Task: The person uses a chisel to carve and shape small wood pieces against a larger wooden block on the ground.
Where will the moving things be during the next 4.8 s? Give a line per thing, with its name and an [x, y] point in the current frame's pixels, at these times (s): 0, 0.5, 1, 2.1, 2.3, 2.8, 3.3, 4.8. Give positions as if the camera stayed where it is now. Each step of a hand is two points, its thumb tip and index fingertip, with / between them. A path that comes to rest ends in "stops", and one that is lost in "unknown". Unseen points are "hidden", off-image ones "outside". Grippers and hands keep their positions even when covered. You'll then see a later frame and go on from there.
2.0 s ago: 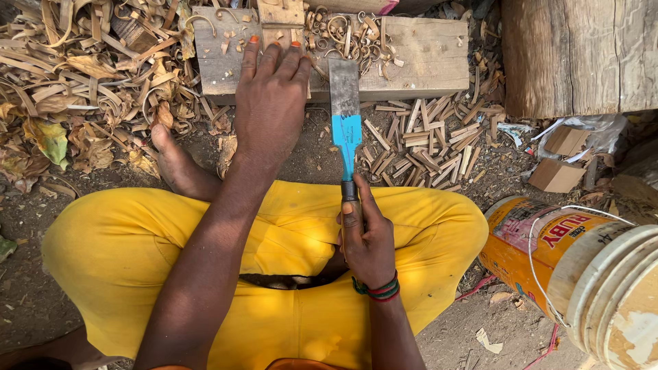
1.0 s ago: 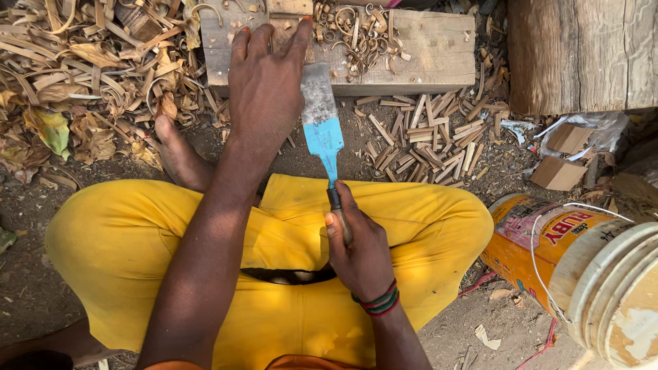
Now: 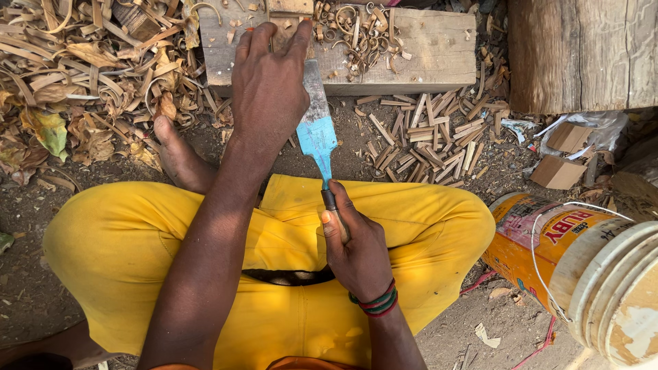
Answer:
wide chisel with blue-painted blade: [319, 143] [325, 147] [297, 104] [330, 140] stops
left hand: [287, 74]/[301, 18] [312, 104]/[322, 81] [318, 83]/[317, 65] [286, 81]/[301, 46] [287, 79]/[300, 43] [289, 80]/[300, 42] [306, 88]/[317, 68] [289, 76]/[307, 53]
right hand: [325, 217]/[332, 184] [319, 217]/[327, 179] [298, 179]/[300, 147] [331, 212]/[341, 181] [331, 213]/[340, 181] [330, 213]/[338, 180] stops

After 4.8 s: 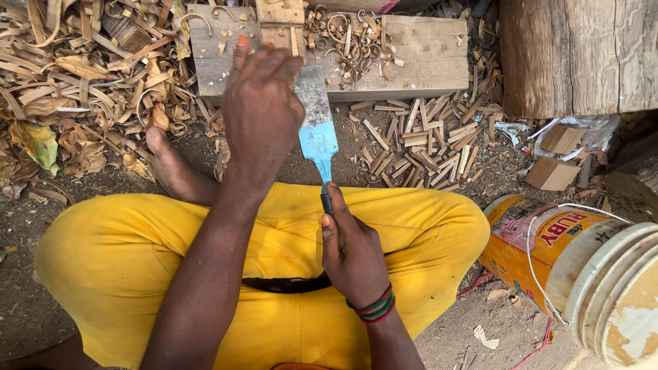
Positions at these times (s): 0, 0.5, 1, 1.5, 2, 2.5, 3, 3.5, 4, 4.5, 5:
wide chisel with blue-painted blade: [320, 147] [319, 125] [348, 129] [358, 143] [358, 143] [350, 147] [326, 146] [321, 145] [323, 139] [320, 119] [360, 145]
left hand: [281, 85]/[299, 62] [301, 96]/[305, 75] [292, 91]/[299, 63] [303, 83]/[313, 63] [311, 88]/[321, 62] [289, 68]/[309, 35] [277, 77]/[298, 25] [300, 107]/[313, 83] [313, 108]/[316, 77] [284, 87]/[301, 58] [286, 80]/[299, 54]
right hand: [324, 219]/[331, 185] [314, 200]/[320, 159] [342, 202]/[350, 170] [355, 210]/[362, 181] [355, 212]/[364, 181] [346, 220]/[358, 187] [330, 221]/[338, 188] [319, 220]/[328, 180] [312, 213]/[319, 172] [316, 192]/[327, 157] [343, 224]/[365, 184]

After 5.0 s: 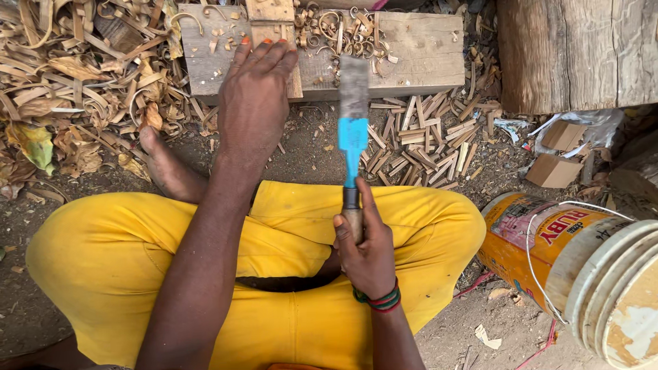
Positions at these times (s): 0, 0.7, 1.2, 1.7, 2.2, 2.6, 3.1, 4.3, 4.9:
wide chisel with blue-painted blade: [353, 141] [326, 146] [317, 144] [317, 137] [307, 110] [359, 138] [359, 130] [502, 130] [557, 147]
small tan wood strip: [285, 35] [289, 36] [288, 37] [289, 43] [289, 43] [289, 43] [286, 59] hidden hidden
left hand: [278, 76]/[291, 51] [278, 67]/[286, 47] [270, 81]/[287, 48] [299, 106]/[304, 87] [287, 79]/[298, 59] [274, 68]/[290, 52] [284, 64]/[275, 28] [357, 169]/[358, 159] [383, 147]/[388, 142]
right hand: [337, 220]/[359, 180] [328, 223]/[341, 183] [320, 224]/[331, 183] [309, 221]/[324, 176] [294, 189]/[306, 142] [344, 207]/[361, 172] [346, 199]/[362, 168] [473, 209]/[497, 177] [524, 212]/[522, 173]

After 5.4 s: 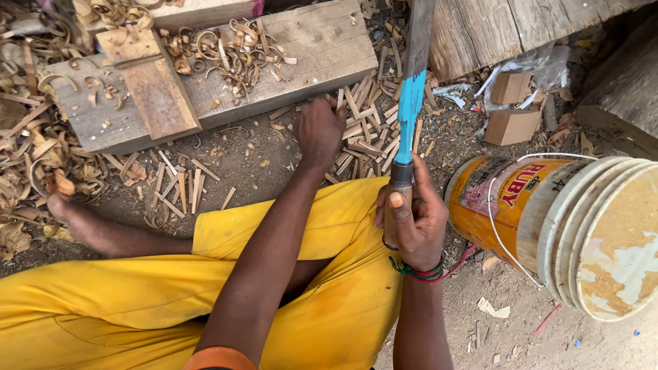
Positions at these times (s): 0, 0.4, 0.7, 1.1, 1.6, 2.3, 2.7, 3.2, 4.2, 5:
wide chisel with blue-painted blade: [410, 105] [407, 104] [380, 114] [366, 116] [360, 113] [358, 114] [356, 112] [369, 108] [393, 103] [385, 103]
pale cream wood strip: hidden [322, 119] [255, 115] [222, 118] [212, 114] [246, 134] [265, 166] [270, 159] stops
left hand: [345, 109]/[338, 108] [321, 122]/[322, 110] [231, 134]/[219, 82] [194, 134]/[173, 87] [186, 131]/[161, 84] [215, 161]/[223, 110] [252, 183]/[251, 144] [244, 153]/[250, 143] [307, 138]/[306, 131] [307, 143]/[315, 135]
right hand: [396, 196]/[404, 153] [392, 197]/[403, 154] [374, 201]/[386, 161] [365, 201]/[381, 161] [362, 200]/[378, 162] [359, 202]/[377, 161] [360, 199]/[375, 159] [369, 195]/[383, 155] [382, 192]/[395, 151] [379, 192]/[393, 151]

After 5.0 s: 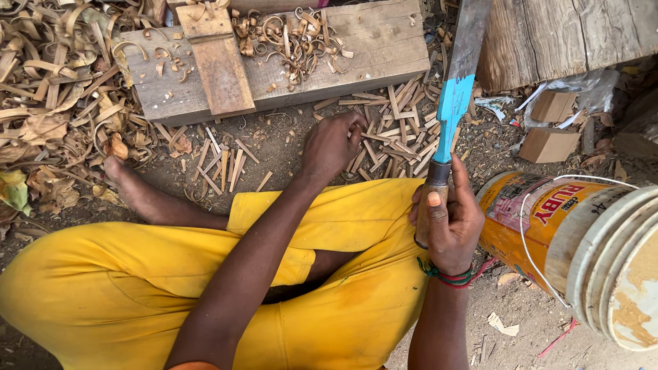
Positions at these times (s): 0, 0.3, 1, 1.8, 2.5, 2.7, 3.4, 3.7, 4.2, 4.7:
wide chisel with blue-painted blade: [453, 105] [450, 106] [433, 107] [426, 111] [427, 112] [425, 112] [424, 110] stops
small light-brown wood strip: hidden hidden [274, 77] [206, 60] [213, 56] [208, 61] [215, 68] [213, 70] [216, 86] [215, 59]
left hand: [353, 136]/[362, 129] [362, 152]/[370, 129] [268, 94]/[267, 50] [214, 74]/[196, 52] [207, 62]/[193, 42] [195, 64]/[188, 50] [185, 66]/[191, 63] [185, 63]/[193, 68] [197, 72]/[205, 65] [213, 80]/[221, 67]
right hand: [434, 194]/[450, 155] [432, 195]/[449, 156] [419, 194]/[435, 157] [414, 196]/[432, 158] stops

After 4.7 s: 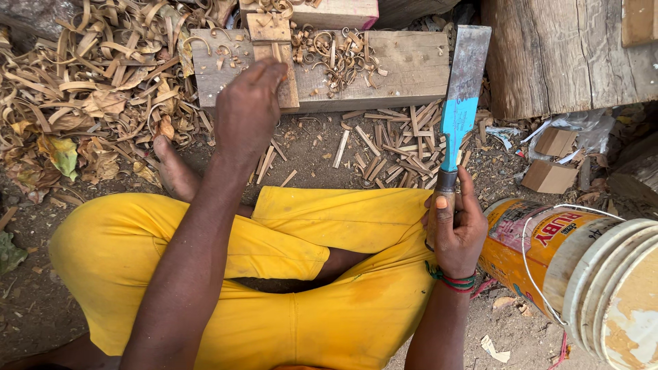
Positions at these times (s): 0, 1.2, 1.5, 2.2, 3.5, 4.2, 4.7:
wide chisel with blue-painted blade: [459, 123] [451, 126] [451, 126] [438, 126] [310, 158] stops
small light-brown wood strip: [278, 59] [272, 59] [275, 63] [275, 63] [274, 64] [266, 63] [267, 69]
left hand: [272, 77]/[281, 66] [271, 92]/[280, 74] [272, 91]/[277, 76] [274, 88]/[283, 76] [260, 86]/[276, 72] [264, 73]/[254, 47] [270, 75]/[255, 45]
right hand: [440, 199]/[460, 169] [438, 200]/[456, 171] [438, 199]/[457, 171] [430, 199]/[453, 171] [314, 231]/[329, 197] stops

